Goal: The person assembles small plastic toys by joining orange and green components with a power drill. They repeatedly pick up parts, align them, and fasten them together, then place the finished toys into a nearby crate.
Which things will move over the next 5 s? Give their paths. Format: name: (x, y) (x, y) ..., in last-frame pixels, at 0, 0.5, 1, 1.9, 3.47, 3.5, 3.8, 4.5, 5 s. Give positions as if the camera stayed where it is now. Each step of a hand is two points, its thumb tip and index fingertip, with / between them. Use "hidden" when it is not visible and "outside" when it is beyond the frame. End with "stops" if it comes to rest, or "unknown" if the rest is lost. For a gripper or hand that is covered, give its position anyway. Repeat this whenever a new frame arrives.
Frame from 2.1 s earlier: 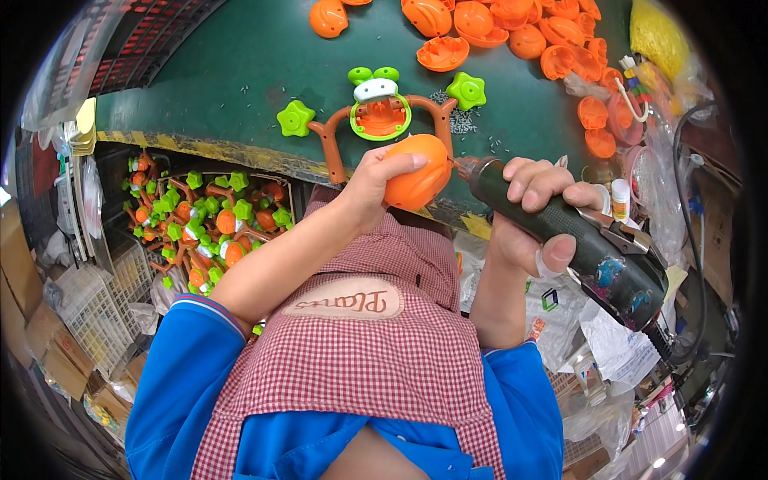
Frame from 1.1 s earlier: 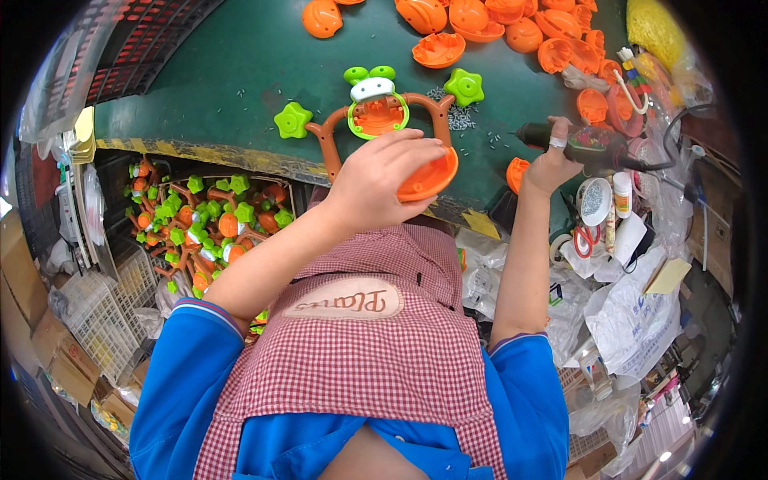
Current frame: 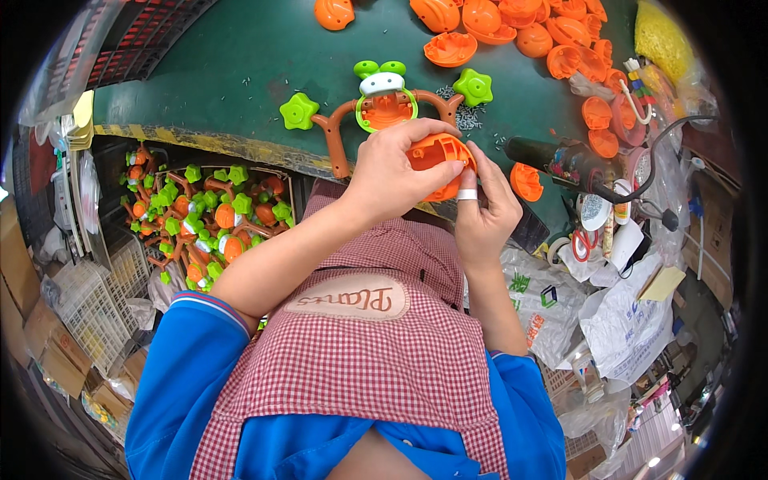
orange plastic half shell: (439, 166) (442, 168) (445, 170) (440, 169) (467, 139) (467, 145) (459, 196) (456, 178) (453, 178)
left hand: (456, 166)/(449, 136) (454, 164)/(450, 140) (456, 167)/(451, 141) (455, 168)/(446, 139) (455, 127)/(455, 107) (456, 132)/(454, 110) (418, 161)/(416, 144) (448, 166)/(458, 152) (447, 163)/(460, 151)
right hand: (465, 169)/(470, 144) (470, 170)/(475, 147) (474, 171)/(477, 148) (469, 173)/(471, 148) (489, 142)/(490, 132) (488, 147)/(487, 140) (476, 196)/(480, 205) (477, 186)/(483, 200) (472, 187)/(478, 200)

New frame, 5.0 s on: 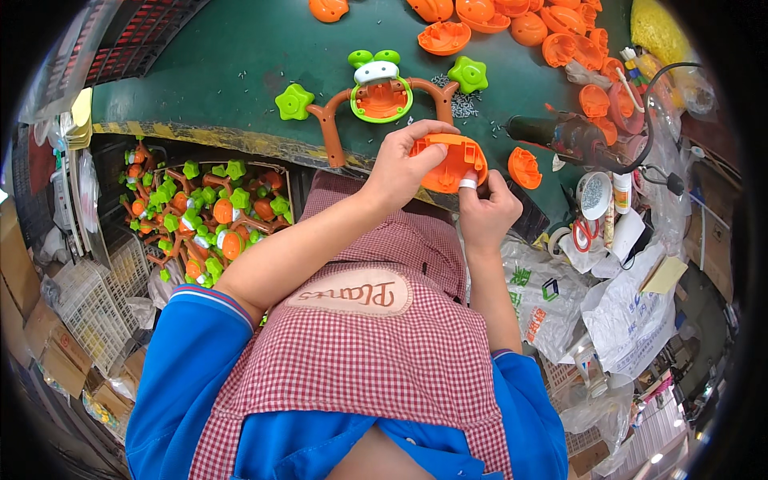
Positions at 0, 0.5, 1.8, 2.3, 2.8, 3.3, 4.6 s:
orange plastic half shell: (449, 163) (451, 166) (480, 138) (533, 170) (511, 158) (499, 160) (464, 94)
orange plastic half shell: (524, 168) (524, 168) (524, 168) (502, 163) (485, 160) (474, 158) (440, 106)
orange plastic half shell: (382, 100) (382, 100) (382, 100) (382, 100) (382, 100) (382, 100) (359, 108)
green and brown monkey toy frame: (378, 79) (378, 79) (378, 79) (378, 79) (377, 77) (369, 50) (359, 64)
left hand: (442, 147)/(455, 136) (442, 148)/(458, 137) (400, 150)/(397, 128) (378, 148)/(381, 133) (383, 125)/(387, 113) (374, 81)/(378, 70) (349, 102)/(359, 100)
right hand: (469, 173)/(475, 186) (470, 171)/(477, 149) (487, 153)/(479, 154) (543, 172)/(544, 170) (514, 157)/(519, 150) (496, 164)/(504, 152) (464, 95)/(464, 91)

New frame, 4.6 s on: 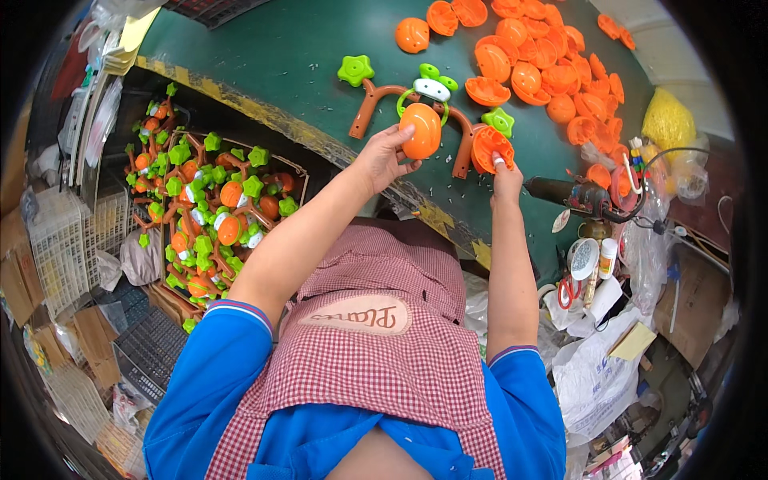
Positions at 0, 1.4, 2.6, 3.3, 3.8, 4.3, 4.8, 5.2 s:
orange plastic half shell: (493, 150) (212, 388) (190, 429) (211, 433) hidden hidden hidden hidden
orange plastic half shell: (481, 151) (221, 400) (194, 431) hidden hidden hidden hidden hidden
orange plastic half shell: (420, 131) (237, 427) (257, 459) (224, 447) hidden hidden hidden hidden
left hand: (412, 123)/(416, 125) (242, 415)/(241, 413) (260, 457)/(262, 455) (227, 443)/(228, 442) (214, 419)/(212, 417) (233, 410)/(233, 406) (241, 372)/(242, 365) (250, 335)/(253, 326)
right hand: (494, 150)/(494, 147) (212, 384)/(210, 376) (188, 426)/(187, 425) (202, 428)/(200, 427) (204, 419)/(200, 416) (299, 413)/(300, 406) (329, 388)/(332, 380) (363, 366)/(369, 357)

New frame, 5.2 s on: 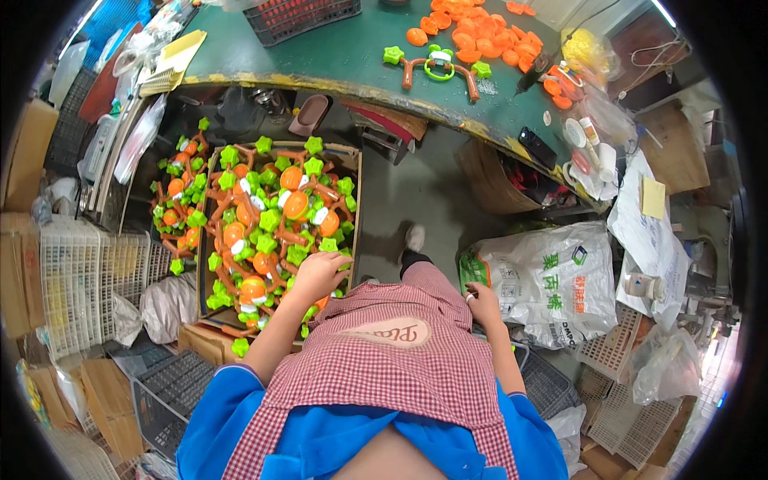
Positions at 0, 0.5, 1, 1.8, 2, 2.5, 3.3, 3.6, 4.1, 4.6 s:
green and brown monkey toy frame: (439, 61) (439, 61) (439, 61) (439, 61) (439, 61) (439, 61) (439, 61) (439, 61) (439, 61) (435, 81)
orange plastic half shell: hidden hidden hidden hidden hidden outside outside outside (475, 87) (473, 93)
left hand: (347, 273)/(348, 261) (359, 138)/(357, 131) outside outside outside outside outside outside (443, 51)/(441, 52) (436, 74)/(421, 77)
right hand: (467, 294)/(468, 285) (467, 121)/(464, 116) (476, 102)/(473, 100) (482, 88)/(484, 90) (478, 82)/(479, 83) (473, 60)/(471, 57) (482, 83)/(482, 80) (478, 51)/(480, 51) (484, 84)/(482, 82) (480, 90)/(477, 91)

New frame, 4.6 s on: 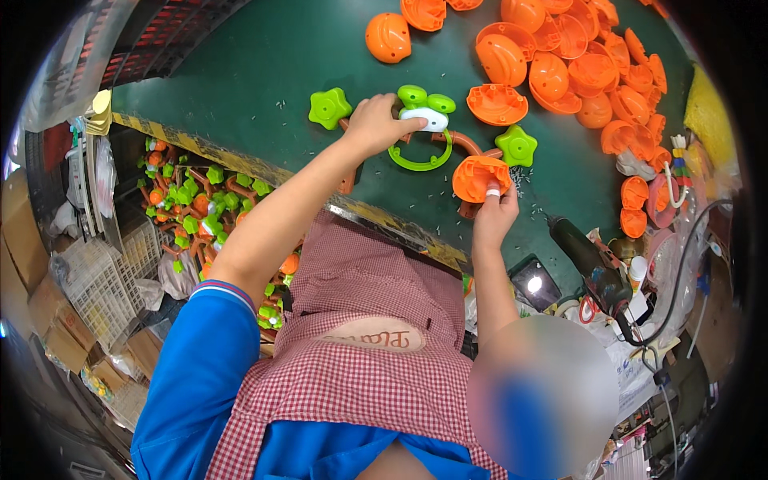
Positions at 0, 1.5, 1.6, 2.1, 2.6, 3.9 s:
orange plastic half shell: (481, 179) (433, 159) (435, 155) (434, 152) (424, 150) (420, 152)
orange plastic half shell: (497, 104) (497, 104) (497, 104) (497, 104) (488, 98) (539, 174)
orange smiling face shell: (548, 76) (548, 76) (548, 76) (548, 76) (548, 76) (535, 98)
left hand: (423, 124)/(401, 111) (432, 123)/(431, 132) (434, 120)/(433, 128) (440, 125)/(432, 124) (436, 122)/(425, 119) (432, 123)/(421, 119)
right hand: (497, 177)/(493, 170) (470, 166)/(450, 150) (465, 164)/(450, 146) (448, 163)/(441, 150) (482, 122)/(479, 105) (538, 100)/(549, 86)

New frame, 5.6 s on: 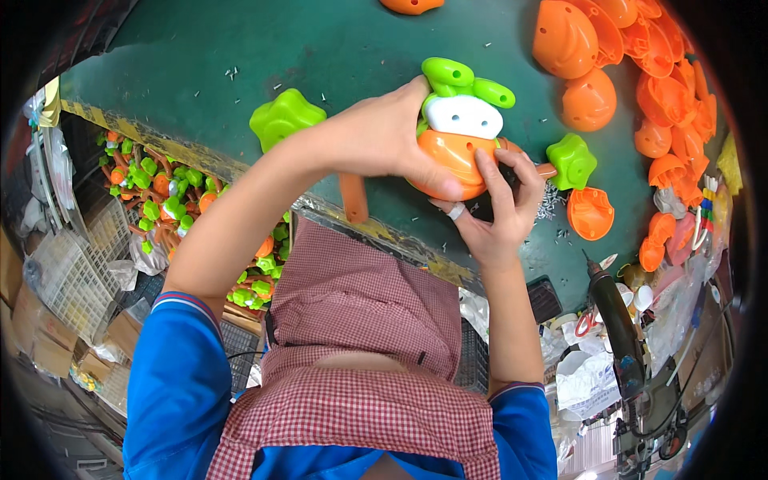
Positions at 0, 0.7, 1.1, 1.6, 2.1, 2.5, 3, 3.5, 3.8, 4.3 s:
black electric screwdriver: (618, 330) (613, 326) (588, 332) (604, 337) (604, 348) (607, 351) (610, 354) (615, 340) (650, 260) (660, 281)
left hand: (456, 194)/(440, 96) (432, 166)/(434, 75) (443, 247)/(454, 240) (489, 241)/(504, 229) (508, 233)/(520, 224) (506, 246)/(518, 234) (502, 246)/(501, 243) (491, 234)/(499, 198) (471, 179)/(471, 85) outside
right hand: (433, 194)/(474, 150) (600, 322)/(634, 283) (573, 330)/(631, 285) (597, 354)/(654, 304) (599, 384)/(657, 321) (597, 387)/(661, 317) (621, 455)/(680, 350) (603, 441)/(698, 331) (683, 373)/(692, 265) unknown

